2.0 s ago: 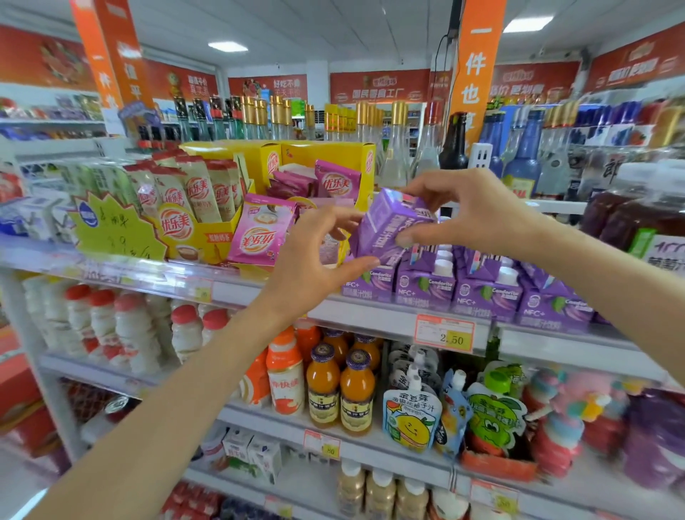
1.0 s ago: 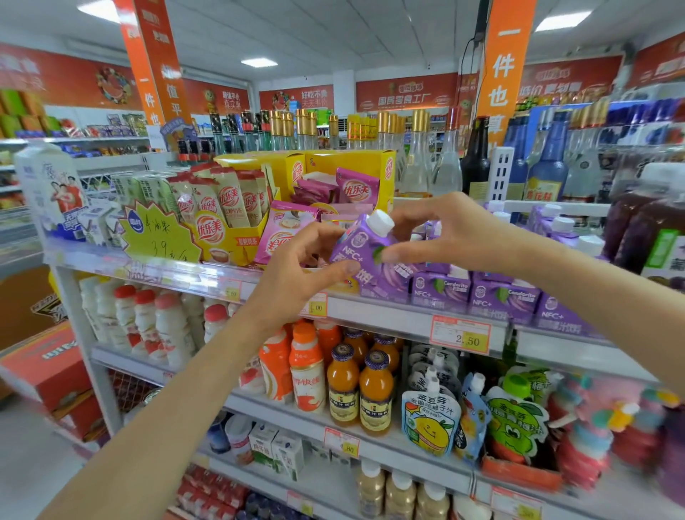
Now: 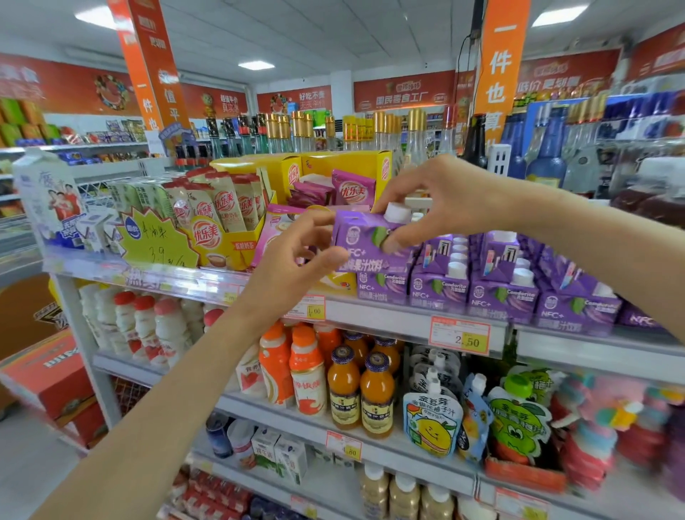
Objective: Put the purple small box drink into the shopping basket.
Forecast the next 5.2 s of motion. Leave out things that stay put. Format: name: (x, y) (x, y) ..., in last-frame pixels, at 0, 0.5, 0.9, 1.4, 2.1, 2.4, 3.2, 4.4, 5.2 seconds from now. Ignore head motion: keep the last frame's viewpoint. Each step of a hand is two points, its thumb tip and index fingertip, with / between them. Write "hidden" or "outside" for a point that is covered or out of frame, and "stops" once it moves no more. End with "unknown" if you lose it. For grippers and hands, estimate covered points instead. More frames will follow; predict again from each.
small purple juice carton with white cap: (371, 242) (364, 232) (382, 206) (397, 220) (401, 233) (399, 234) hidden hidden hidden
small purple juice carton with white cap: hidden hidden hidden hidden hidden hidden (404, 218) (407, 231) (370, 214)
left hand: (358, 244)/(352, 216) (357, 237)/(357, 226) (343, 206)/(343, 192) (292, 248)/(302, 242) (320, 242)/(330, 238) (346, 236)/(353, 234) (359, 236)/(363, 235) (433, 264)/(407, 216) (375, 189)/(383, 217)
right hand: (380, 252)/(371, 224) (378, 193)/(372, 208) (386, 193)/(389, 181) (395, 216)/(396, 199) (409, 229)/(406, 223) (413, 225)/(405, 223) (410, 205)/(410, 201) (411, 192)/(405, 193) (418, 202)/(419, 191)

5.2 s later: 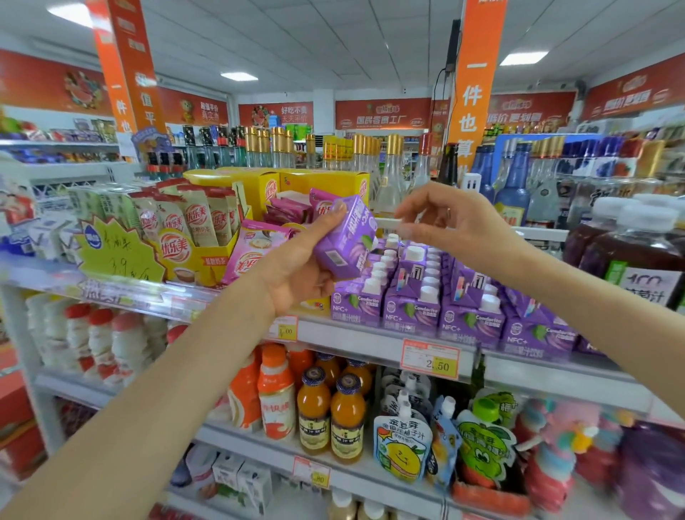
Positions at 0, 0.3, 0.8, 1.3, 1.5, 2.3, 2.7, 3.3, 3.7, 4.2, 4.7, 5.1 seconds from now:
small purple juice carton with white cap: (346, 238) (367, 238) (387, 226) (392, 202) (378, 218) (378, 247) (378, 244) hidden hidden hidden hidden hidden
small purple juice carton with white cap: hidden hidden hidden hidden hidden hidden hidden hidden (383, 226) (361, 213) (282, 239) (266, 246)
left hand: (351, 215)/(359, 242) (372, 209)/(374, 239) (417, 262)/(390, 199) (349, 238)/(336, 223) (341, 267)/(340, 249) (348, 284)/(346, 271) (342, 284)/(343, 272) (322, 245)/(331, 241) (325, 236)/(331, 230) (360, 219)/(343, 211) (283, 243)/(272, 237) (255, 253)/(259, 240)
right hand: (393, 229)/(394, 218) (395, 206)/(380, 193) (400, 200)/(377, 198) (387, 205)/(391, 190) (377, 218)/(387, 206) (384, 248)/(382, 247) (387, 220)/(384, 221) (388, 242)/(390, 241) (386, 214)/(391, 210) (369, 192)/(367, 189) (388, 232)/(392, 230) (389, 248)/(395, 243)

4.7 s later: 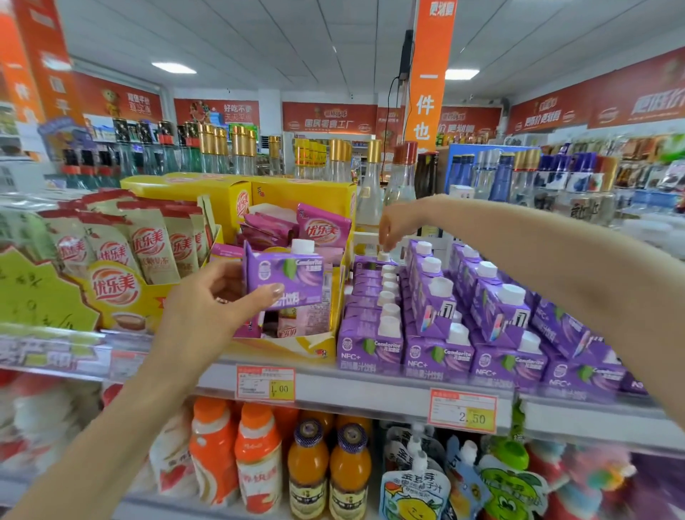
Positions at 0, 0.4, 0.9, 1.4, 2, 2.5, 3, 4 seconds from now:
small purple juice carton with white cap: (285, 279) (262, 290) (300, 256) (353, 253) (363, 283) (365, 301) (357, 271) outside
small purple juice carton with white cap: (375, 265) (372, 266) (386, 196) (406, 222) (419, 243) (422, 247) (435, 245) outside
left hand: (290, 287)/(268, 275) (254, 306)/(251, 282) (303, 267)/(291, 259) (340, 270)/(338, 250) (347, 296)/(340, 277) (369, 300)/(328, 293) (329, 255)/(328, 281) outside
right hand: (383, 251)/(384, 248) (380, 267)/(384, 261) (384, 185)/(393, 184) (399, 216)/(398, 208) (397, 242)/(400, 229) (409, 235)/(423, 223) (423, 229)/(436, 222) outside/(272, 500)

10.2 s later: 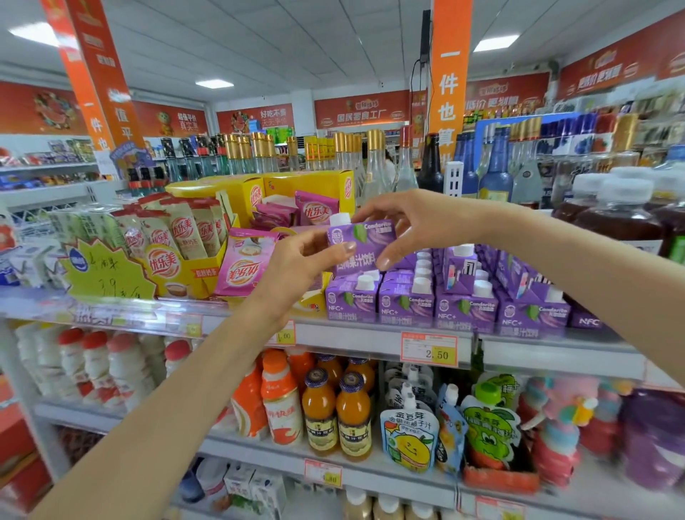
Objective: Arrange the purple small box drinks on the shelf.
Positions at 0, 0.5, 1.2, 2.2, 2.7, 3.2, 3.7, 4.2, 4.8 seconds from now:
small purple juice carton with white cap: (362, 244) (358, 245) (368, 239) (353, 250) (338, 256) (344, 263) stops
small purple juice carton with white cap: hidden hidden hidden (407, 251) (407, 251) (403, 247) (392, 237) (394, 215) (389, 190)
left hand: (351, 246)/(352, 239) (344, 230)/(342, 242) (355, 230)/(353, 233) (355, 245)/(332, 237) (349, 249)/(319, 248) (355, 257)/(324, 252) (369, 255)/(327, 239) (384, 208)/(368, 213) (377, 188)/(355, 176)
right hand: (367, 265)/(347, 225) (364, 264)/(359, 230) (390, 250)/(376, 220) (377, 251)/(354, 227) (405, 228)/(383, 222) (417, 238)/(383, 236) (403, 235)/(376, 219) (395, 217)/(380, 202) (387, 213)/(382, 172)

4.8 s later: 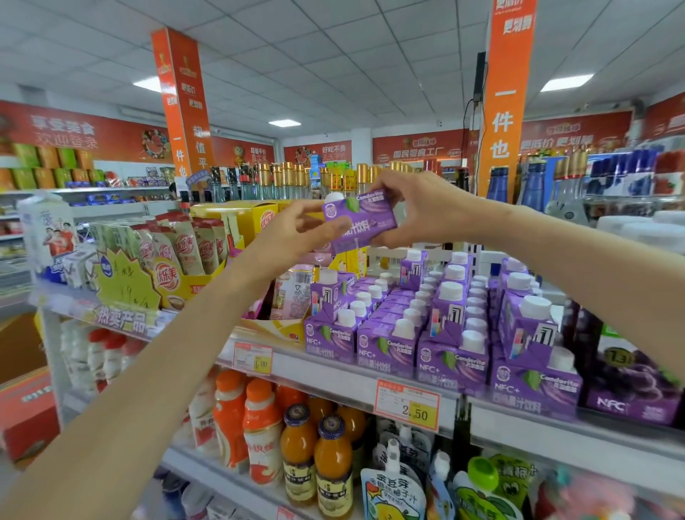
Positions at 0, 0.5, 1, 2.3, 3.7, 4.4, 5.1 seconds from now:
small purple juice carton with white cap: (360, 220) (360, 212) (381, 230) (382, 241) (346, 278) stops
small purple juice carton with white cap: (412, 270) (412, 270) (412, 270) (412, 270) (412, 270) (388, 220) (414, 249)
left hand: (348, 218)/(337, 204) (359, 245)/(348, 194) (376, 255)/(372, 209) (370, 236)/(359, 226) (329, 298)/(326, 270) (357, 262)/(348, 235) (392, 247)/(375, 232)
right hand: (365, 244)/(367, 202) (370, 229)/(360, 191) (392, 241)/(383, 200) (391, 252)/(381, 236) (418, 242)/(385, 245) (403, 226)/(385, 214) (416, 246)/(393, 233)

